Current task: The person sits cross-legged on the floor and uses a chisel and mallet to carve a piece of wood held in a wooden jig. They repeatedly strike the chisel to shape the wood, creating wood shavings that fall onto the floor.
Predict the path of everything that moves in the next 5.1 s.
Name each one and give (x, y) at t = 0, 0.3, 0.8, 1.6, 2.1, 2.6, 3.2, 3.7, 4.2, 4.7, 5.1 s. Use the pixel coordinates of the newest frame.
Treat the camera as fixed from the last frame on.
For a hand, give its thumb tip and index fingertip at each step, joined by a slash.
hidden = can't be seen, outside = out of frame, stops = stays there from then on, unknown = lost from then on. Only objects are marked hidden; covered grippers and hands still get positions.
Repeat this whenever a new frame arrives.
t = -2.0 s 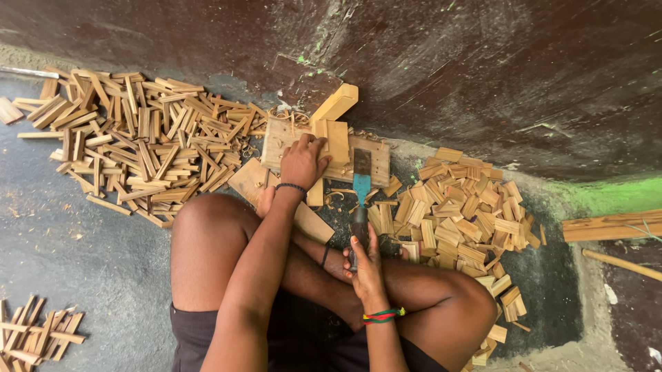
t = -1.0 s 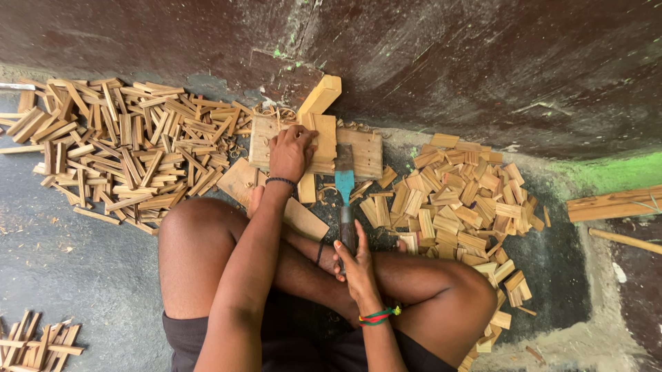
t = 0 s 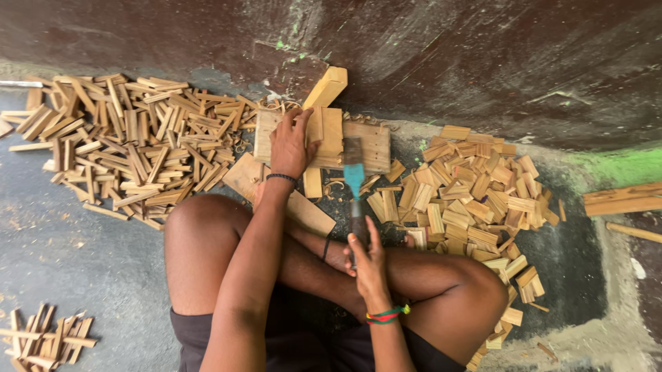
chisel with teal blade and dark handle: (356, 202) (372, 209) (352, 218) (385, 219) (377, 219) (374, 216) (368, 215) (369, 215) (361, 215) (346, 214) (339, 212)
left hand: (318, 143)/(308, 108) (360, 163)/(351, 134) (379, 204)/(366, 200) (317, 161)/(305, 120) (320, 162)/(307, 116) (320, 160)/(309, 115) (320, 143)/(320, 130) (319, 143)/(314, 120) (363, 167)/(350, 138) (376, 193)/(363, 190) (370, 188)/(355, 191)
right hand: (349, 238)/(367, 217) (373, 244)/(383, 225) (363, 252)/(362, 233) (385, 254)/(391, 238) (377, 254)/(384, 237) (372, 253)/(381, 235) (367, 252)/(377, 233) (367, 252)/(377, 233) (366, 252)/(372, 232) (361, 249)/(358, 231) (355, 249)/(353, 230)

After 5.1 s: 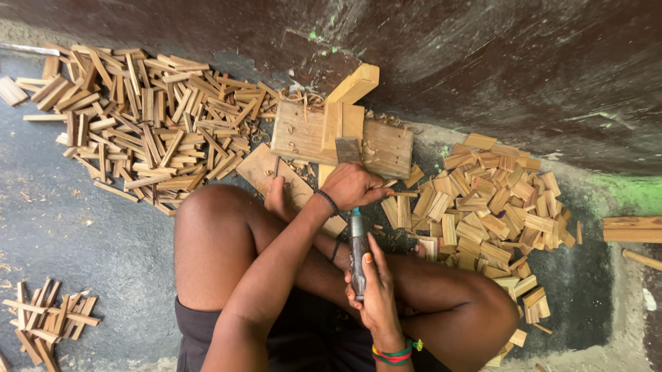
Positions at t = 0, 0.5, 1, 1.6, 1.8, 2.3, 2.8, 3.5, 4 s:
chisel with teal blade and dark handle: (356, 215) (352, 205) (346, 181) (376, 188) (396, 204) (402, 220) (392, 223) stops
left hand: (391, 193)/(374, 194) (384, 185)/(362, 184) (381, 161)/(362, 158) (341, 146)/(332, 129) (340, 142)/(335, 117) (316, 117)/(301, 88) (342, 149)/(339, 121) (336, 136)/(338, 112) (339, 139)/(341, 123)
right hand: (370, 255)/(368, 234) (354, 242)/(358, 223) (343, 212)/(352, 196) (386, 224)/(377, 205) (398, 239)/(399, 220) (405, 254)/(403, 237) (392, 255)/(397, 238) (389, 253)/(394, 236) (388, 253)/(392, 236)

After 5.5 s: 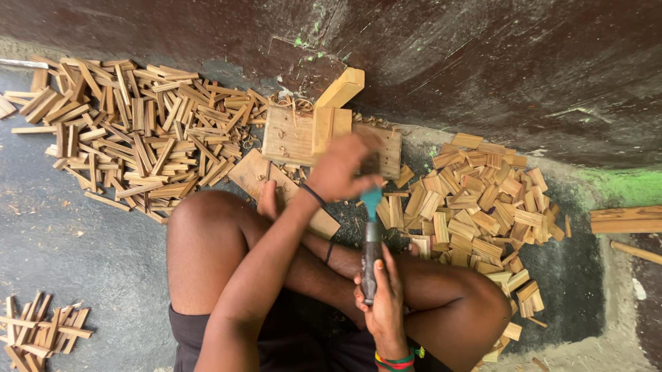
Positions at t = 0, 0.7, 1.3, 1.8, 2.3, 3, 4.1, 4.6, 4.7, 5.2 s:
chisel with teal blade and dark handle: (371, 222) (349, 215) (346, 216) (342, 211) (339, 199) (335, 179) (377, 215) (375, 213) (374, 213) (358, 218)
left hand: (383, 184)/(379, 149) (383, 197)/(367, 196) (377, 189)/(359, 193) (375, 192)/(354, 192) (374, 178)/(353, 178) (372, 157)/(354, 157) (334, 144)/(331, 123) (334, 148)/(325, 126) (337, 149)/(323, 126) (329, 154)/(319, 120)
right hand: (381, 261)/(378, 241) (363, 253)/(358, 234) (361, 254)/(356, 235) (348, 250)/(347, 232) (342, 235)/(344, 218) (337, 211)/(340, 195) (378, 247)/(380, 232) (375, 246)/(377, 232) (373, 245)/(375, 231) (361, 253)/(364, 237)

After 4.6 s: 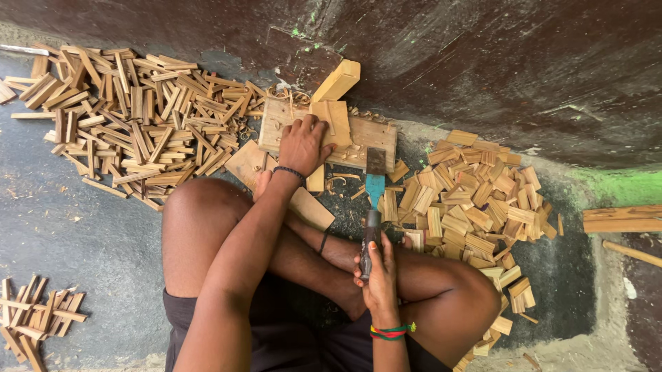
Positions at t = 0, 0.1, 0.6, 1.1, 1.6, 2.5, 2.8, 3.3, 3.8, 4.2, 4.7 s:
chisel with teal blade and dark handle: (373, 211) (372, 211) (356, 216) (382, 217) (347, 209) (337, 179) (328, 173) (387, 194) (370, 205) (364, 206) (341, 202)
left hand: (334, 146)/(325, 124) (336, 147)/(323, 125) (329, 152)/(319, 118) (386, 195)/(383, 157) (375, 201)/(370, 179) (360, 172)/(349, 163) (355, 166)/(343, 159) (329, 151)/(327, 123) (328, 150)/(321, 124) (355, 153)/(340, 118) (372, 186)/(369, 154)
right hand: (373, 243)/(375, 229) (370, 242)/(373, 229) (359, 250)/(362, 234) (387, 255)/(386, 238) (357, 245)/(356, 229) (340, 213)/(341, 200) (325, 207)/(328, 194) (386, 225)/(376, 224) (367, 239)/(369, 224) (364, 242)/(364, 227) (344, 239)/(344, 223)

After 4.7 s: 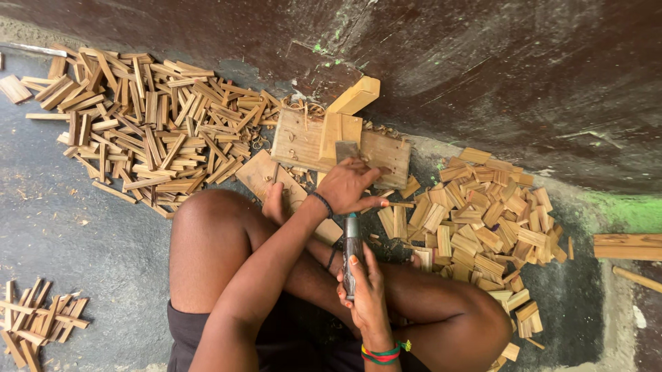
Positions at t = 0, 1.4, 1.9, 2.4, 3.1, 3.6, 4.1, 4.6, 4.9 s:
chisel with teal blade and dark handle: (352, 217) (401, 220) (391, 224) (384, 225) stops
thin wooden strip: (341, 128) (334, 125) (339, 129) (334, 129) (144, 211) (75, 264) (2, 320) stops
left hand: (385, 203)/(382, 169) (343, 149)/(338, 128) (339, 148)/(334, 127) (336, 143)/(327, 134) (133, 234)/(121, 231) (56, 317)/outside (158, 162)/(139, 147) (167, 156)/(161, 151) (207, 144)/(210, 135)
right hand: (353, 256)/(353, 239) (401, 254)/(391, 247) (391, 258)/(386, 248) (384, 257)/(379, 247) (375, 258)/(377, 248) (372, 255)/(371, 251) (368, 254)/(369, 251) stops

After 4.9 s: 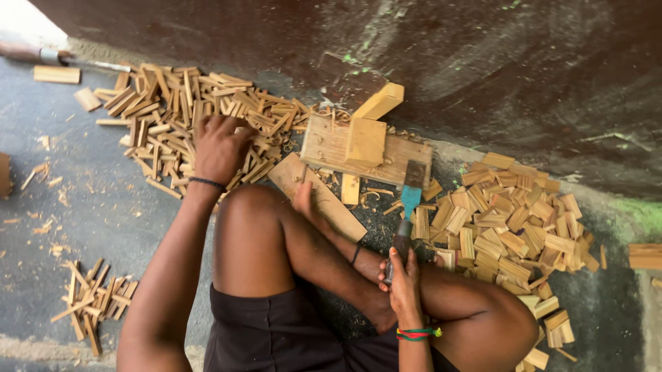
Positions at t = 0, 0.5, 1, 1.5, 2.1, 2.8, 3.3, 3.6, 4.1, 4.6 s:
chisel with teal blade and dark handle: (407, 220) (404, 221) (404, 220) (403, 221) (401, 221) (400, 221) (403, 221) (413, 225) (379, 227) (380, 226)
thin wooden strip: (240, 131) (364, 139) (362, 131) (367, 144) (365, 142) (370, 138) stops
left hand: (253, 141)/(256, 134) (354, 138)/(359, 133) (361, 140)/(364, 137) (360, 136)/(374, 132) (360, 158)/(363, 133) (367, 165)/(370, 128) (361, 171)/(374, 124) (415, 187)/(413, 143) (413, 223)/(397, 217) (414, 218)/(406, 213)
right hand: (392, 249)/(394, 248) (389, 250)/(390, 248) (388, 250)/(391, 244) (386, 251)/(390, 246) (384, 252)/(390, 244) (383, 255)/(392, 245) (387, 255)/(398, 242) (404, 259)/(420, 242) (395, 262)/(392, 243) (396, 260)/(393, 241)

